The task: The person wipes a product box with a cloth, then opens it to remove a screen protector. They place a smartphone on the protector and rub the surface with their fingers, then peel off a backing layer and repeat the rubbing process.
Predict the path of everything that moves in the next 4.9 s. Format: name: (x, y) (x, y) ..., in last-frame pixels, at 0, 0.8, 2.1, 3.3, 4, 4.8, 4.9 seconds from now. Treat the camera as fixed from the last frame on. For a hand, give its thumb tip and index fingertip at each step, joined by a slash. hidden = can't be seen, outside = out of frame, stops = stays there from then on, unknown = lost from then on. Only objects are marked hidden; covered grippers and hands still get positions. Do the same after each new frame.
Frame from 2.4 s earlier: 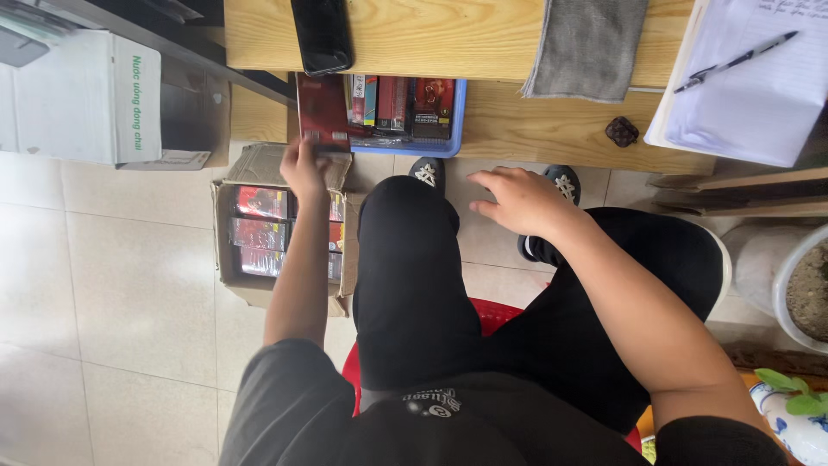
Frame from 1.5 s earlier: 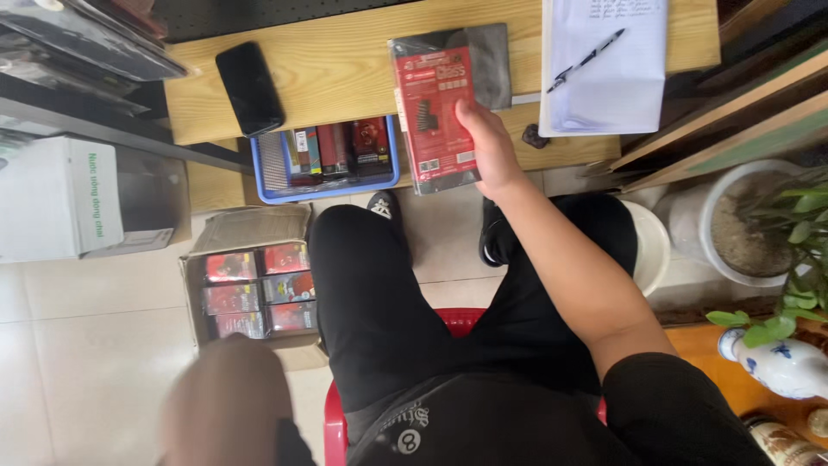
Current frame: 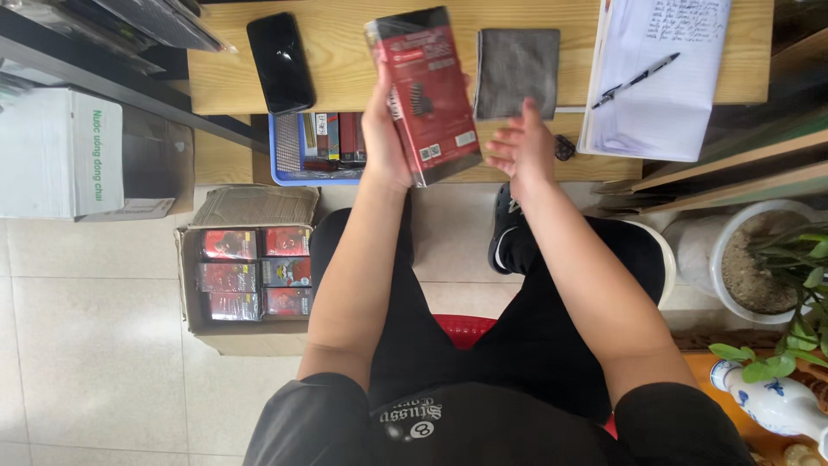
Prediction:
red and black screen protector box: (424, 97) (449, 134) (442, 119) (464, 168) (434, 134) (488, 193) (482, 183)
grey cleaning cloth: (517, 74) (532, 72) (428, 163) (497, 133) (441, 191) (522, 131) (528, 121)
left hand: (386, 64)/(426, 61) (419, 93)/(460, 98) (398, 90)/(461, 93) (459, 118)/(485, 94) (398, 101)/(419, 69) (485, 147)/(499, 113) (463, 132)/(476, 96)
right hand: (531, 100)/(506, 122) (505, 103)/(514, 119) (416, 242)/(412, 171) (467, 188)/(467, 120) (428, 259)/(411, 195) (544, 114)/(518, 81) (577, 101)/(531, 87)

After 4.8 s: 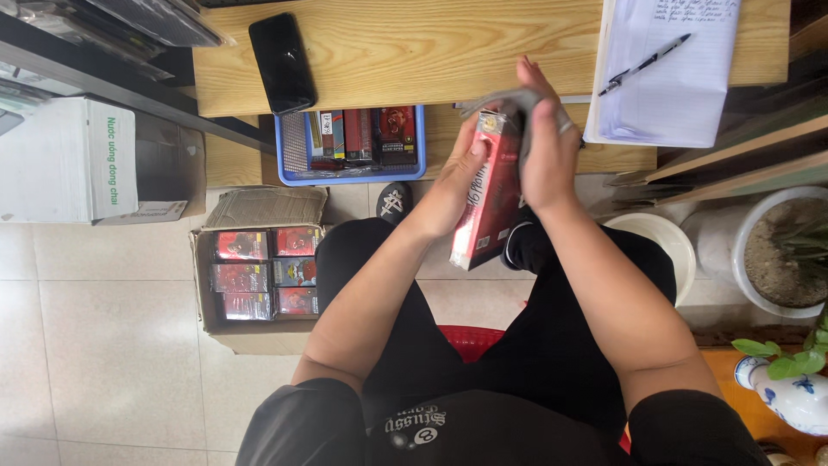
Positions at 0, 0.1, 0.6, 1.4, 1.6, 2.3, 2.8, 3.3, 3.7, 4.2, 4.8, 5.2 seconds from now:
red and black screen protector box: (489, 188) (482, 177) (443, 137) (483, 180) (444, 150) (478, 186) (477, 170) (487, 197) (474, 195) (513, 174) (491, 174) (488, 148)
grey cleaning cloth: (524, 123) (530, 113) (451, 175) (534, 124) (507, 135) (507, 121) (570, 122) (535, 150) (518, 176) (559, 136) (531, 153) (552, 138)
left hand: (483, 140)/(498, 105) (460, 125)/(474, 89) (400, 107)/(426, 63) (475, 147)/(491, 100) (416, 105)/(417, 64) (476, 145)/(506, 149) (477, 168)/(492, 99) (496, 232)/(511, 161) (497, 224)/(508, 151) (489, 216)/(514, 144) (500, 205)/(497, 132) (496, 187)/(491, 114)
right hand: (543, 104)/(517, 71) (578, 89)/(531, 77) (422, 232)/(415, 172) (576, 92)/(536, 84) (535, 166)/(504, 116) (499, 172)/(508, 96) (609, 125)/(591, 84) (585, 219)/(515, 160) (539, 249)/(495, 181) (616, 114)/(543, 107) (573, 183)/(515, 139) (600, 129)/(539, 94)

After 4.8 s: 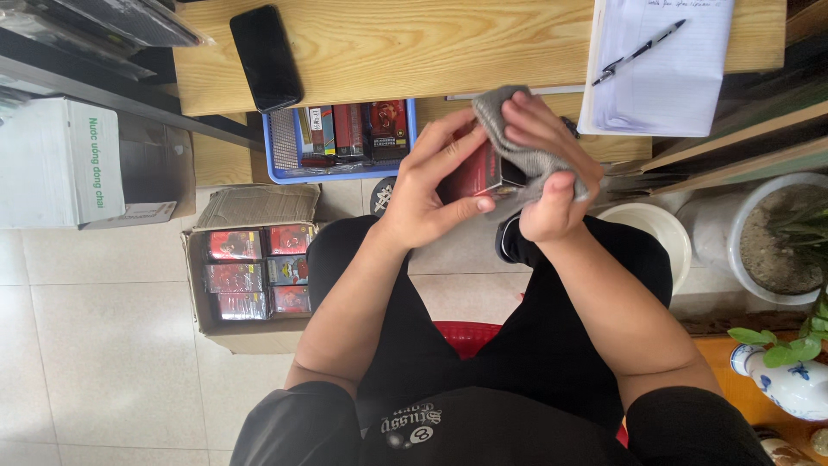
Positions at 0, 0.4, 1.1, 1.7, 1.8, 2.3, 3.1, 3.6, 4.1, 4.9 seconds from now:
red and black screen protector box: (481, 171) (478, 143) (488, 154) (415, 125) (403, 119) (450, 168) (378, 118) (375, 107) (410, 127) (419, 117)
grey cleaning cloth: (521, 149) (544, 132) (530, 138) (444, 187) (420, 201) (471, 141) (484, 152) (462, 187) (478, 182) (441, 178)
left hand: (491, 202)/(487, 127) (487, 185)/(480, 108) (502, 197)/(495, 119) (360, 98)/(419, 87) (342, 94)/(418, 83) (428, 99)/(476, 99) (303, 100)/(356, 69) (355, 157)/(292, 110) (403, 184)/(337, 126) (370, 86)/(412, 78)
right hand: (565, 180)/(506, 134) (593, 122)/(530, 86) (570, 140)/(512, 110) (453, 263)/(412, 200) (399, 266)/(386, 203) (445, 193)/(446, 118) (536, 111)/(487, 99) (504, 152)/(460, 120) (515, 132)/(473, 111) (432, 241)/(404, 179)

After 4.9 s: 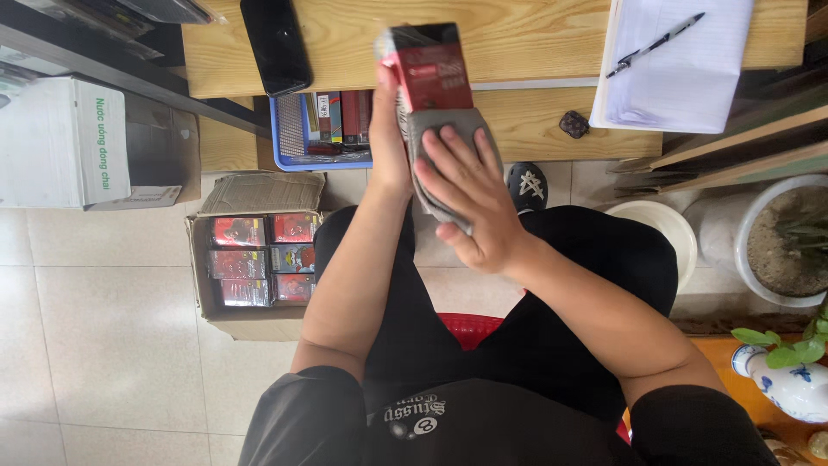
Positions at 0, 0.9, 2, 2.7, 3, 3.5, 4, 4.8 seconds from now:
red and black screen protector box: (432, 104) (498, 157) (475, 164) (433, 117) (470, 143) (478, 135) (427, 101) (488, 155)
grey cleaning cloth: (453, 166) (520, 82) (540, 101) (476, 134) (517, 100) (540, 101) (432, 171) (559, 115)
left hand: (383, 70)/(426, 63) (489, 117)/(496, 103) (476, 112)/(471, 75) (412, 79)/(391, 44) (452, 104)/(439, 58) (442, 94)/(476, 94) (373, 71)/(440, 67) (449, 104)/(511, 108)
right hand: (442, 229)/(416, 165) (558, 82)/(521, 54) (567, 120)/(537, 67) (490, 180)/(471, 117) (530, 134)/(519, 71) (564, 89)/(570, 87) (412, 247)/(392, 187) (601, 95)/(555, 54)

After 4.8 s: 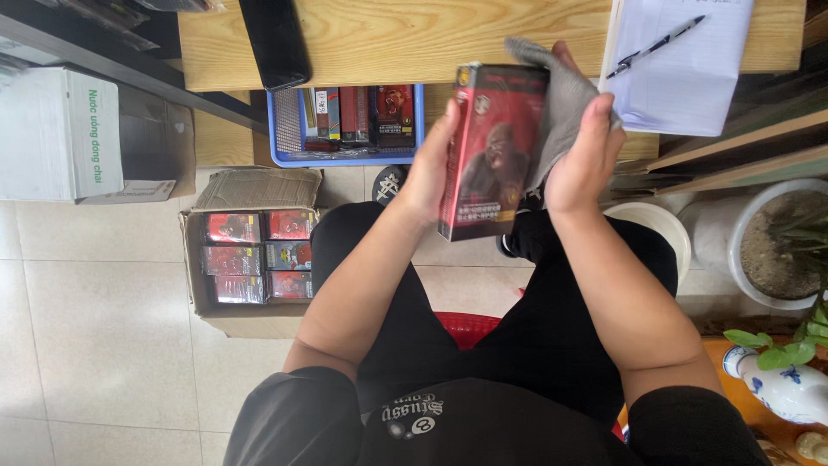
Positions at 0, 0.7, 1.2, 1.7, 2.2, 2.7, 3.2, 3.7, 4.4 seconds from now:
red and black screen protector box: (492, 153) (482, 140) (490, 165) (432, 124) (478, 188) (440, 124) (474, 204) (444, 134) (397, 122)
grey cleaning cloth: (564, 114) (488, 140) (556, 121) (439, 204) (514, 117) (450, 219) (507, 150) (561, 127) (464, 167)
left hand: (453, 101)/(515, 106) (438, 88)/(490, 92) (480, 122)/(504, 109) (398, 76)/(444, 101) (481, 122)/(480, 119) (413, 78)/(435, 89) (486, 124)/(504, 120) (414, 94)/(470, 111) (345, 100)/(395, 84)
right hand: (608, 95)/(561, 52) (442, 200)/(432, 136) (610, 83)/(552, 55) (465, 271)/(419, 225) (542, 174)/(501, 126) (489, 296)/(436, 246) (532, 211)/(484, 158) (643, 107)/(574, 80) (457, 239)/(437, 181)

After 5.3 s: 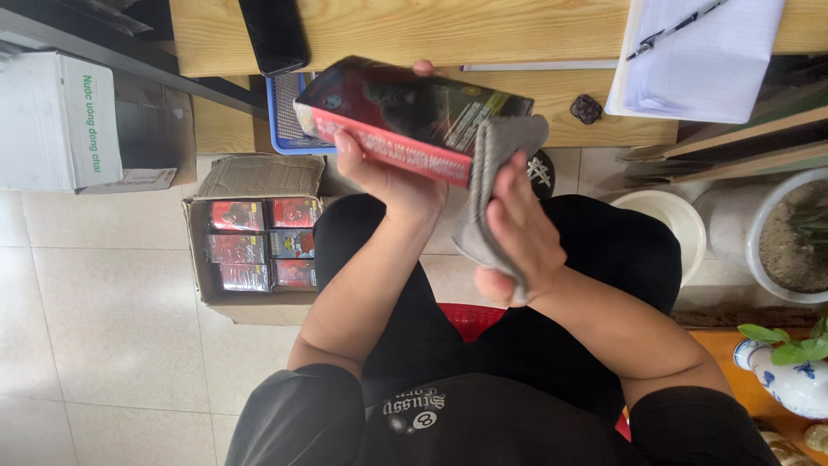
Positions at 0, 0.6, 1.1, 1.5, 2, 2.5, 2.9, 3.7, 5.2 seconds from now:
red and black screen protector box: (411, 120) (409, 146) (488, 137) (488, 196) (436, 108) (413, 95) (429, 99) (449, 110) (455, 115)
grey cleaning cloth: (495, 194) (527, 165) (612, 119) (556, 175) (575, 93) (572, 12) (567, 22) (580, 19) (583, 17)
left hand: (341, 138)/(386, 71) (339, 139)/(411, 87) (461, 189)/(487, 83) (502, 238)/(529, 153) (408, 153)/(423, 47) (380, 112)/(390, 42) (403, 108)/(419, 55) (430, 113)/(457, 52) (437, 112)/(462, 55)
right hand: (508, 290)/(499, 209) (519, 252)/(507, 189) (675, 152)/(618, 80) (581, 294)/(528, 210) (654, 38)/(596, 34) (596, 24)/(584, 23) (596, 41)/(630, 28) (540, 47)/(562, 2) (643, 35)/outside

